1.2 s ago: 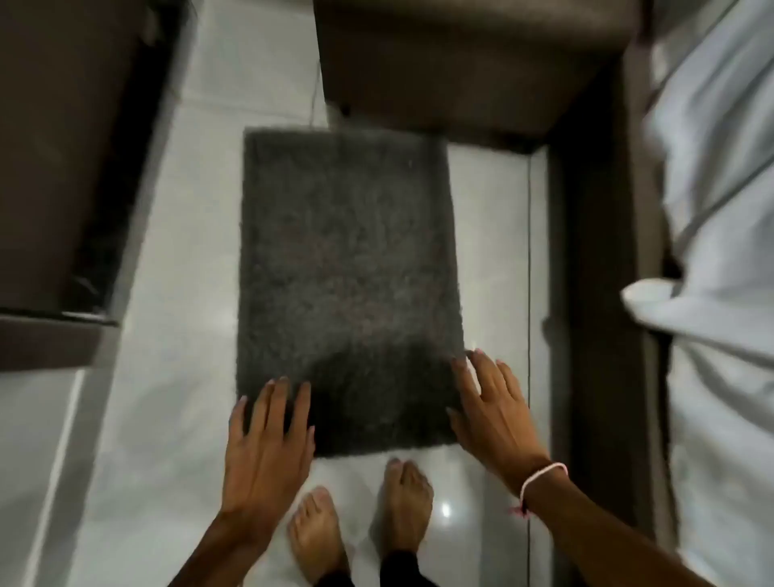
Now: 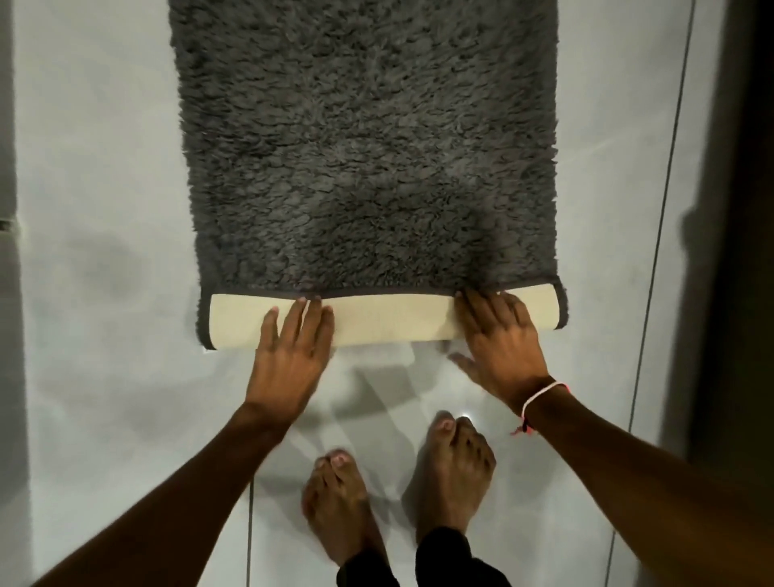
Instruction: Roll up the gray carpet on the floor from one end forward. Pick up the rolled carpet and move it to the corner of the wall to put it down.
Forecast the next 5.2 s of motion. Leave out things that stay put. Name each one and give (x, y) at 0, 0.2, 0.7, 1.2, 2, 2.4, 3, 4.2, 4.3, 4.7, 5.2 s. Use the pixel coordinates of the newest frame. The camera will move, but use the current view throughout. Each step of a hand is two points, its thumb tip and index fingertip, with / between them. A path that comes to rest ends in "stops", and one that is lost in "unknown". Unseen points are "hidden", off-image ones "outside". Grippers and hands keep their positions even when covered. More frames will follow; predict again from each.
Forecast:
gray shaggy carpet with cream backing: (373, 169) (368, 190) (355, 206) (348, 235) (344, 259) (343, 256) (347, 265) (354, 252) (356, 254) (285, 28) hidden
left hand: (309, 368)/(314, 314) (290, 408)/(311, 359) (318, 398)/(291, 328) (306, 437)/(305, 375) (312, 403)/(294, 331) (299, 407)/(306, 342) (302, 364)/(297, 297) (319, 304)/(335, 220) (326, 308)/(339, 222) (87, 30)/outside unknown
right hand: (463, 358)/(471, 306) (475, 369)/(464, 337) (421, 372)/(446, 330) (470, 406)/(450, 363) (455, 371)/(445, 312) (455, 364)/(440, 321) (433, 348)/(421, 265) (547, 249)/(509, 265) (547, 205)/(515, 213) outside unknown

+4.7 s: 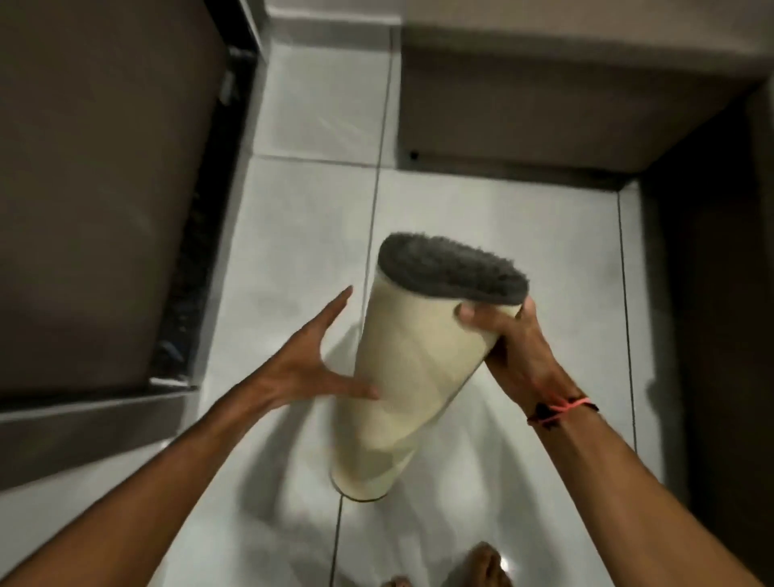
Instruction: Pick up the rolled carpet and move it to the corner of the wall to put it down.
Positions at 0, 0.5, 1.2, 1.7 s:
gray shaggy carpet with cream backing: (417, 357) outside outside outside
left hand: (380, 394)/(359, 289) outside outside outside
right hand: (454, 309)/(450, 267) outside outside outside

